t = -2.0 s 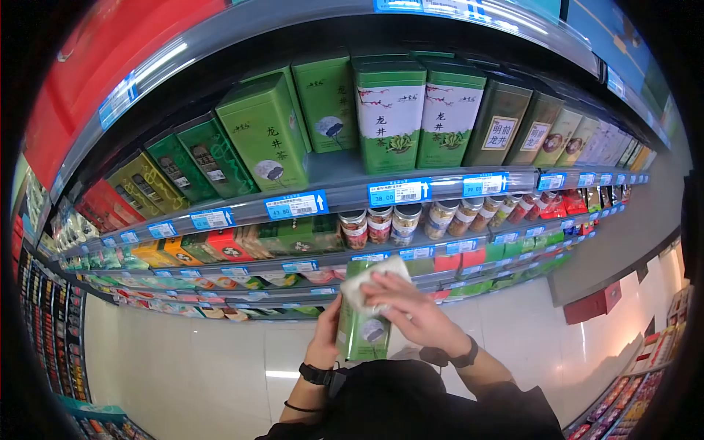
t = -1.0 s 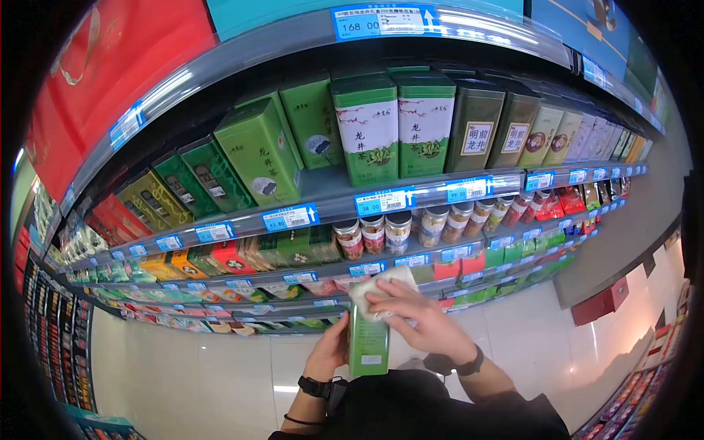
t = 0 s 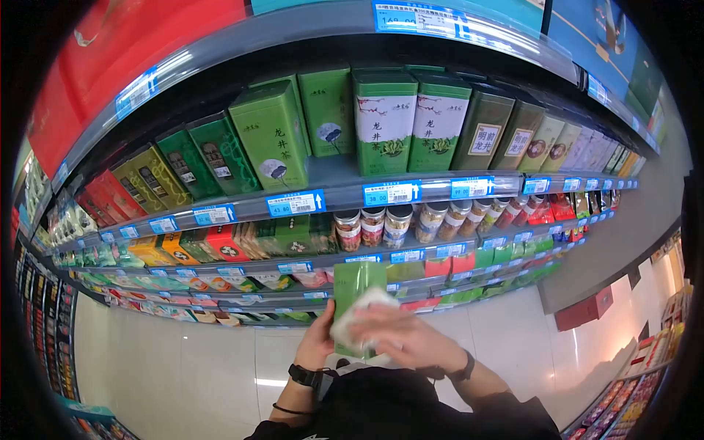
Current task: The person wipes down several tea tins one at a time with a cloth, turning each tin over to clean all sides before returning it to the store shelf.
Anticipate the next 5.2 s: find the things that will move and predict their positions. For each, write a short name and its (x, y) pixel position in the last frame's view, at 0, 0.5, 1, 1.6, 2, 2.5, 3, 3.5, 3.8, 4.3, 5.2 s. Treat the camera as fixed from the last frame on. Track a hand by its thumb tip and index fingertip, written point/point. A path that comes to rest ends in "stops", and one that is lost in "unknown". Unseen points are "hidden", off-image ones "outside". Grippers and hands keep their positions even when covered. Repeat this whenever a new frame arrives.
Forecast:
light green tea tin: (359, 302) (343, 288) (332, 245) (330, 161) (328, 129) stops
green tea tin with white label: (385, 123) (385, 123) (385, 123) (385, 123) (385, 123) (385, 123) (389, 120) (384, 126) (391, 134) (402, 222) (373, 297)
white cloth: (362, 320) (374, 301) (372, 303) (349, 231) (345, 209) (351, 204) (404, 194) (421, 200) (423, 213) (450, 299) (361, 345)
left hand: (332, 300)/(353, 295) (330, 302)/(320, 274) (333, 269)/(304, 216) (315, 191)/(285, 143) (313, 165)/(290, 135) (308, 156)/(297, 131) (380, 124)/(382, 78) (376, 153)/(379, 110) (397, 190)/(379, 138) (395, 257)/(352, 200) (337, 282)/(382, 287)
right hand: (375, 345)/(358, 340) (390, 328)/(376, 320) (396, 295)/(385, 283) (370, 225)/(362, 215) (361, 199)/(350, 188) (361, 196)/(349, 188) (417, 185)/(405, 174) (434, 192)/(422, 182) (433, 208)/(421, 198) (476, 279)/(454, 275) (376, 367)/(357, 361)

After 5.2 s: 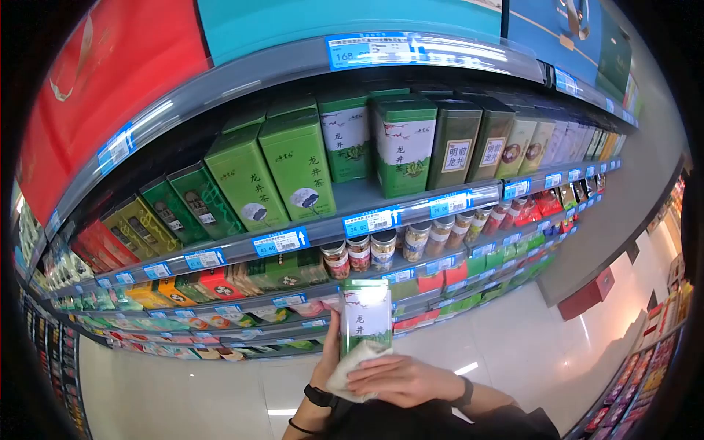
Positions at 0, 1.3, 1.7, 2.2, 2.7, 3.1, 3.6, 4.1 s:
green tea tin with white label: (366, 322) (374, 350) (367, 344) (361, 342) (355, 337) (350, 325) (362, 335) (365, 342)
white cloth: (357, 371) (382, 308) (393, 301) (385, 317) (378, 325) (362, 370) (377, 341) (378, 321)
left hand: (329, 313)/(374, 312) (353, 325)/(374, 321) (338, 324)/(368, 321) (329, 320)/(358, 317) (321, 318)/(347, 309) (316, 313)/(352, 303) (335, 321)/(371, 320) (343, 326)/(364, 322)
right hand: (375, 390)/(355, 386) (388, 342)/(375, 336) (402, 338)/(386, 334) (396, 358)/(382, 354) (399, 352)/(384, 344) (385, 388)/(370, 389) (393, 364)/(374, 362) (394, 364)/(377, 364)

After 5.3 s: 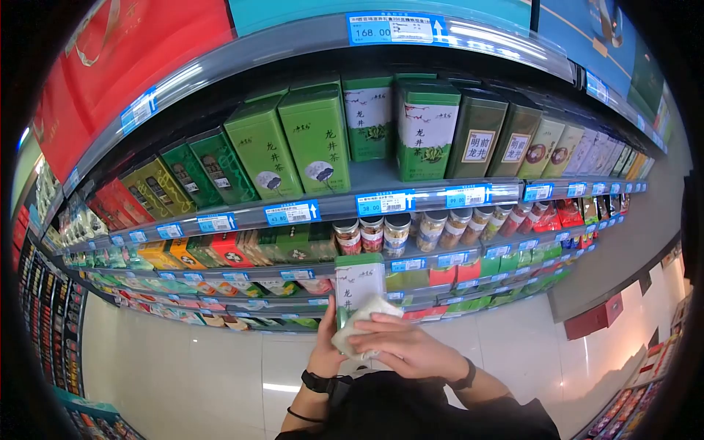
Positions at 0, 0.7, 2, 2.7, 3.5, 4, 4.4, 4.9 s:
green tea tin with white label: (360, 299) (378, 332) (379, 256) (364, 176) (378, 147) (366, 141) (374, 137) (372, 136)
white cloth: (364, 328) (386, 291) (409, 319) (396, 275) (412, 233) (424, 190) (432, 194) (412, 217)
left hand: (329, 297)/(362, 290) (359, 312)/(369, 299) (380, 292)/(356, 245) (361, 207)/(322, 177) (388, 191)/(344, 155) (390, 181)/(337, 151) (395, 171)/(345, 139) (372, 164)/(352, 134)
right hand: (376, 353)/(360, 348) (399, 321)/(385, 307) (431, 323)/(420, 315) (423, 264)/(407, 253) (435, 226)/(419, 215) (441, 179)/(437, 154) (448, 187)/(444, 171) (424, 196)/(412, 186)

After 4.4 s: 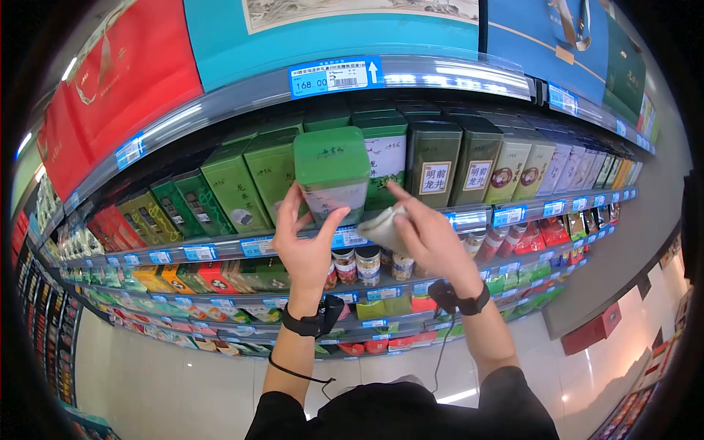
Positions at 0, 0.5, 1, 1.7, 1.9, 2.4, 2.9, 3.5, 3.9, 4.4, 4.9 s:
green tea tin with white label: (384, 159) (384, 159) (382, 158) (390, 168) (386, 171) (384, 292) (369, 342) (413, 334) (436, 346) (410, 337) (394, 336)
white cloth: (384, 228) (363, 251) (389, 213) (408, 239) (409, 254) (423, 351) (388, 321) (412, 362) (459, 317) (442, 294) (396, 360)
left hand: (343, 209)/(299, 181) (328, 202)/(306, 176) (361, 181)/(358, 148) (379, 199)/(380, 161) (380, 218)/(361, 183) (374, 313)/(325, 249) (329, 316)/(371, 314) (383, 324)/(416, 318) (410, 319)/(435, 315) (382, 316)/(403, 316) (367, 322)/(394, 321)
right hand: (399, 220)/(397, 205) (373, 231)/(364, 221) (404, 195)/(402, 191) (421, 225)/(416, 218) (420, 234)/(415, 227) (440, 331)/(423, 326) (407, 353)/(402, 337) (429, 384)/(414, 380) (471, 341)/(461, 334) (452, 316)/(445, 304) (415, 374)/(399, 369)

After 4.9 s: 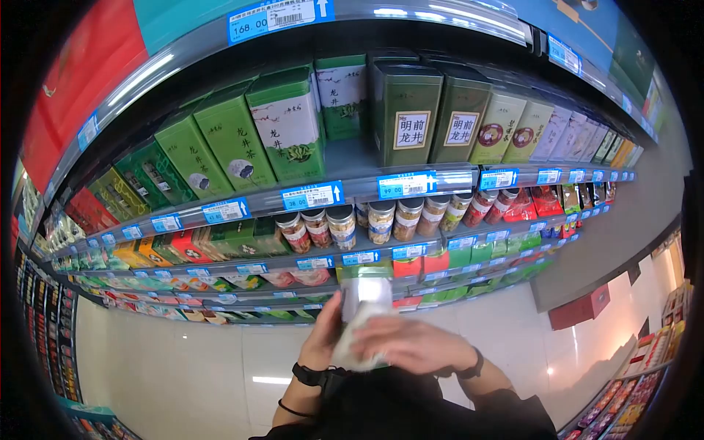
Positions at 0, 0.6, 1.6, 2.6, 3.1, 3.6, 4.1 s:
green tea tin with white label: (366, 308) (377, 315) (382, 299) (386, 303) (383, 319) (360, 307) (381, 322)
white cloth: (362, 339) (392, 266) (370, 333) (397, 289) (400, 271) (383, 311) (382, 298)
left hand: (335, 292)/(366, 291) (353, 290)/(372, 284) (352, 297)/(370, 278) (357, 309)/(365, 281) (353, 318)/(370, 301) (346, 324)/(358, 302) (347, 303)/(369, 297)
right hand: (383, 356)/(365, 350) (407, 294)/(395, 282) (382, 356)/(366, 355) (413, 313)/(401, 304) (418, 299)/(407, 285) (407, 327)/(392, 320) (394, 316)/(380, 303)

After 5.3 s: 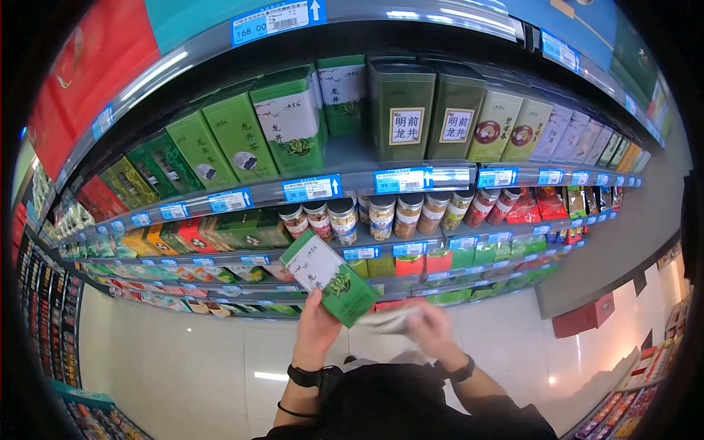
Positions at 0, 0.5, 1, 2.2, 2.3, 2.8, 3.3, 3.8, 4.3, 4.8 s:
green tea tin with white label: (329, 277) (375, 231) (359, 191) (343, 112) stops
dark olive tea tin: (403, 113) (403, 113) (403, 113) (403, 113) (403, 113) (403, 114) (406, 119) (409, 221) (410, 288) (422, 307)
white cloth: (386, 321) (388, 302) hidden (386, 188) (404, 183) (436, 189) (432, 202) (470, 289) (494, 259) (460, 260)
left hand: (314, 286)/(335, 273) (366, 284)/(334, 219) (346, 218)/(319, 170) (334, 159)/(327, 125) (359, 150)/(356, 110) (404, 118)/(397, 72) (402, 165)/(388, 102) (438, 261)/(362, 193) (378, 272)/(415, 262) (414, 293)/(421, 274)
right hand: (404, 324)/(397, 315) (407, 298)/(399, 285) (395, 241)/(385, 221) (399, 177)/(389, 166) (421, 169)/(412, 160) (451, 177)/(443, 168) (440, 191)/(430, 180) (490, 274)/(475, 271) (510, 284)/(503, 272) (471, 291)/(459, 284)

